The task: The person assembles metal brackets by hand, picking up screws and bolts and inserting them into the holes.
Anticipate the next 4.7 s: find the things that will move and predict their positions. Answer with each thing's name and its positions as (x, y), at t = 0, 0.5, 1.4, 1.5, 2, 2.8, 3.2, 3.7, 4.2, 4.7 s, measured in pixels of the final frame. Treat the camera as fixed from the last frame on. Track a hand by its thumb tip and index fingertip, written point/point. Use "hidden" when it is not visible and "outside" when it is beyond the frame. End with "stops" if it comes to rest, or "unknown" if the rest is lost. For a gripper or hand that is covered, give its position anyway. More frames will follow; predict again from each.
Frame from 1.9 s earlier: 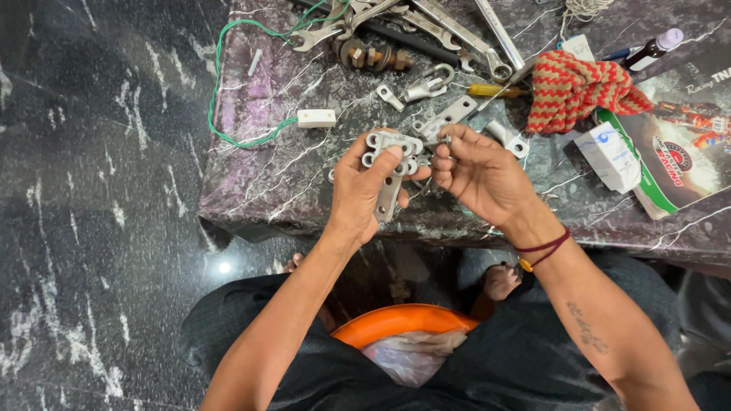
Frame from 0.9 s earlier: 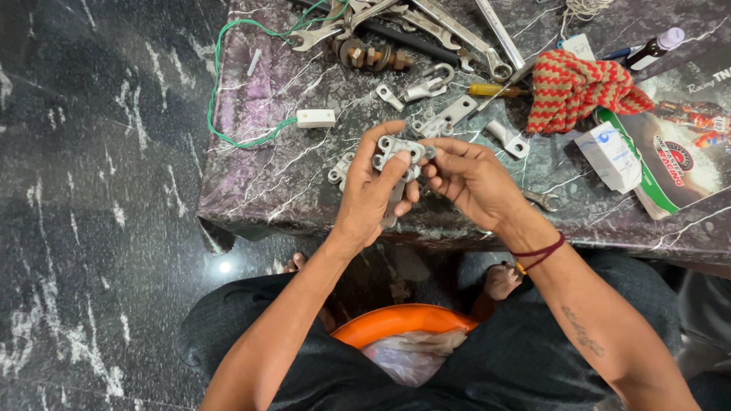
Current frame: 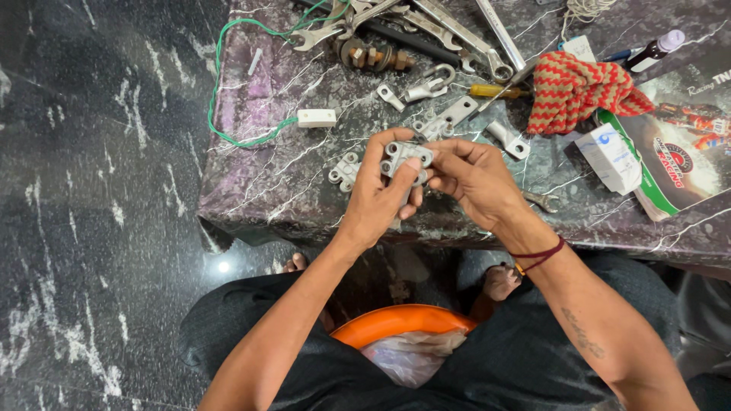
silver four-hole clamp bracket with flat tail: (405, 164) (405, 163) (407, 164) (407, 164) (408, 164) (401, 160) (404, 163) (374, 150) (386, 156) (386, 161)
left hand: (414, 162)/(410, 135) (416, 161)/(412, 135) (414, 159)/(419, 142) (415, 159)/(421, 145) (412, 159)/(425, 148) (411, 162)/(402, 124) (417, 166)/(409, 135) (388, 143)/(385, 125) (401, 153)/(399, 134) (402, 154)/(400, 145)
right hand: (438, 153)/(426, 151) (438, 153)/(427, 159) (434, 156)/(425, 149) (431, 156)/(424, 151) (434, 160)/(430, 146) (430, 175)/(429, 131) (445, 177)/(430, 116) (448, 149)/(445, 139) (422, 170)/(426, 166) (446, 150)/(436, 144)

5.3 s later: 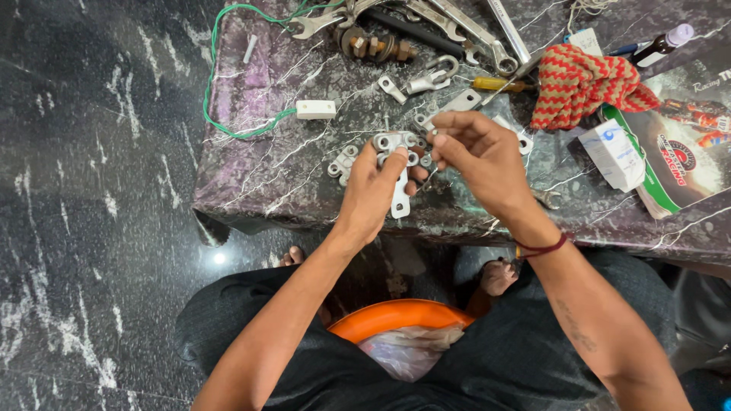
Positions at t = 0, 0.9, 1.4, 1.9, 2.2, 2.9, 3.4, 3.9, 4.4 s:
silver four-hole clamp bracket with flat tail: (396, 160) (401, 159) (404, 152) (413, 157) (407, 154) (407, 155) (407, 157) (400, 156) (394, 155)
small steel screw: (432, 136) (422, 143) (428, 149) hidden hidden hidden hidden hidden (415, 150)
left hand: (402, 150)/(410, 145) (413, 154)/(416, 149) (414, 156)/(407, 132) (424, 167)/(411, 135) (418, 163)/(406, 137) (418, 167)/(405, 137) (417, 169)/(406, 140) (411, 161)/(402, 144) (407, 159)/(404, 153)
right hand: (439, 139)/(434, 124) (430, 152)/(433, 137) (429, 153)/(443, 149) (435, 153)/(447, 164) (431, 152)/(445, 152) (430, 150)/(440, 151) (431, 151)/(439, 155) (435, 162)/(424, 149) (426, 156)/(427, 138)

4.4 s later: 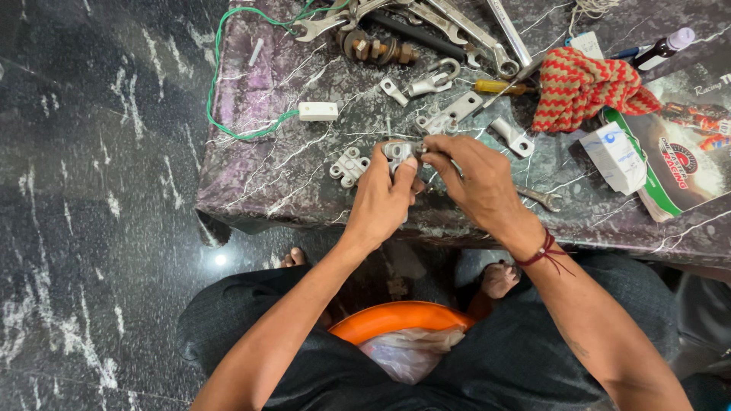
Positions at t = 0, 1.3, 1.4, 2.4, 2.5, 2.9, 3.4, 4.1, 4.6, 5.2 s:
silver four-hole clamp bracket with flat tail: (397, 156) (402, 160) (402, 161) (402, 169) (403, 169) (411, 161) (412, 160) stops
left hand: (411, 160)/(407, 155) (413, 163)/(406, 160) (412, 164)/(405, 160) (413, 162)/(414, 161) (413, 161)/(416, 159) (423, 170)/(414, 145) (423, 169)/(412, 138) (426, 175)/(413, 140) (423, 172)/(410, 139) (427, 176)/(412, 139)
right hand: (430, 158)/(432, 140) (428, 161)/(430, 148) (430, 164)/(428, 149) (436, 160)/(429, 146) (436, 160)/(429, 145) (436, 155)/(449, 159) (437, 151)/(449, 157) (444, 144)/(450, 162) (442, 151)/(445, 160) (444, 149)/(447, 168)

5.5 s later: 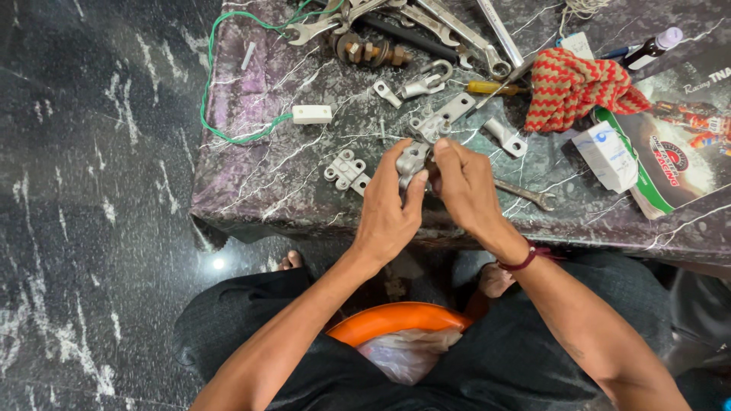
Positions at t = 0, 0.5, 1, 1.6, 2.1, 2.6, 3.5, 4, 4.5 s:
right hand: (442, 144)/(440, 174) (424, 159)/(434, 144) (428, 159)/(434, 149) (441, 150)/(442, 155) (435, 151)/(440, 152) (458, 129)/(449, 176) (442, 147)/(444, 162) (441, 142)/(443, 163) (433, 145)/(442, 165)

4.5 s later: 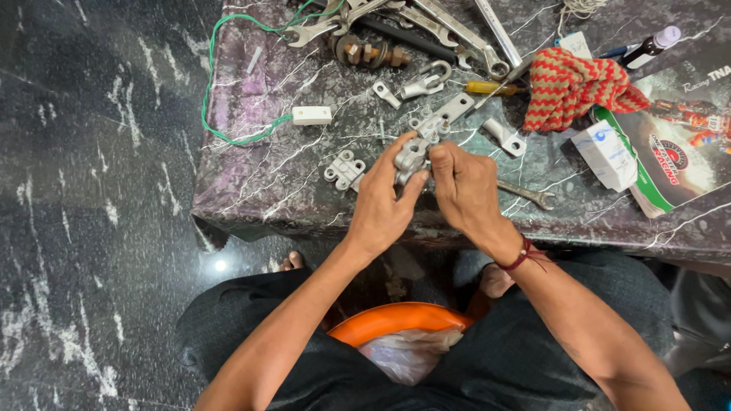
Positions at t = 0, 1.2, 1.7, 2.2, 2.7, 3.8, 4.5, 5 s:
silver four-hole clamp bracket with flat tail: (410, 158) (411, 160) (407, 157) (413, 157) (413, 159) (407, 160) (404, 151) (374, 149)
left hand: (425, 175)/(413, 133) (425, 174)/(416, 132) (418, 173)/(409, 132) (420, 175)/(412, 132) (422, 175)/(415, 130) (425, 185)/(418, 133) (422, 165)/(411, 122) (390, 148)/(382, 125)
right hand: (432, 145)/(441, 165) (434, 146)/(441, 163) (429, 150)/(438, 161) (442, 142)/(436, 175) (434, 154)/(436, 156) (429, 157)/(435, 143) (456, 132)/(446, 156) (420, 196)/(430, 175)

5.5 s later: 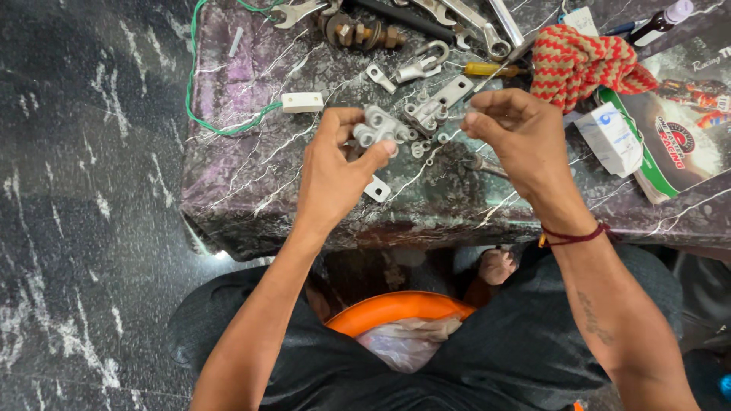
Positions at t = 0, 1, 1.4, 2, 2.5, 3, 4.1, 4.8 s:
silver four-hole clamp bracket with flat tail: (378, 138) (428, 173) (433, 178) (433, 177) (433, 175) (432, 169) (376, 126) (419, 154)
small steel bolt: (469, 115) (432, 149) (429, 154) (427, 155) hidden hidden hidden hidden
small steel fastener: (429, 162) hidden hidden hidden hidden hidden hidden (432, 141)
left hand: (390, 144)/(366, 115) (432, 193)/(420, 165) (433, 198)/(418, 172) (426, 182)/(415, 155) (420, 166)/(419, 151) (420, 167)/(419, 135) (372, 130)/(364, 116) (413, 162)/(408, 146)
right hand: (472, 119)/(474, 107) (444, 135)/(441, 125) (439, 149)/(436, 138) (433, 150)/(426, 150) (436, 146)/(429, 145) (485, 114)/(441, 100) (423, 165)/(430, 157) (442, 143)/(435, 130)

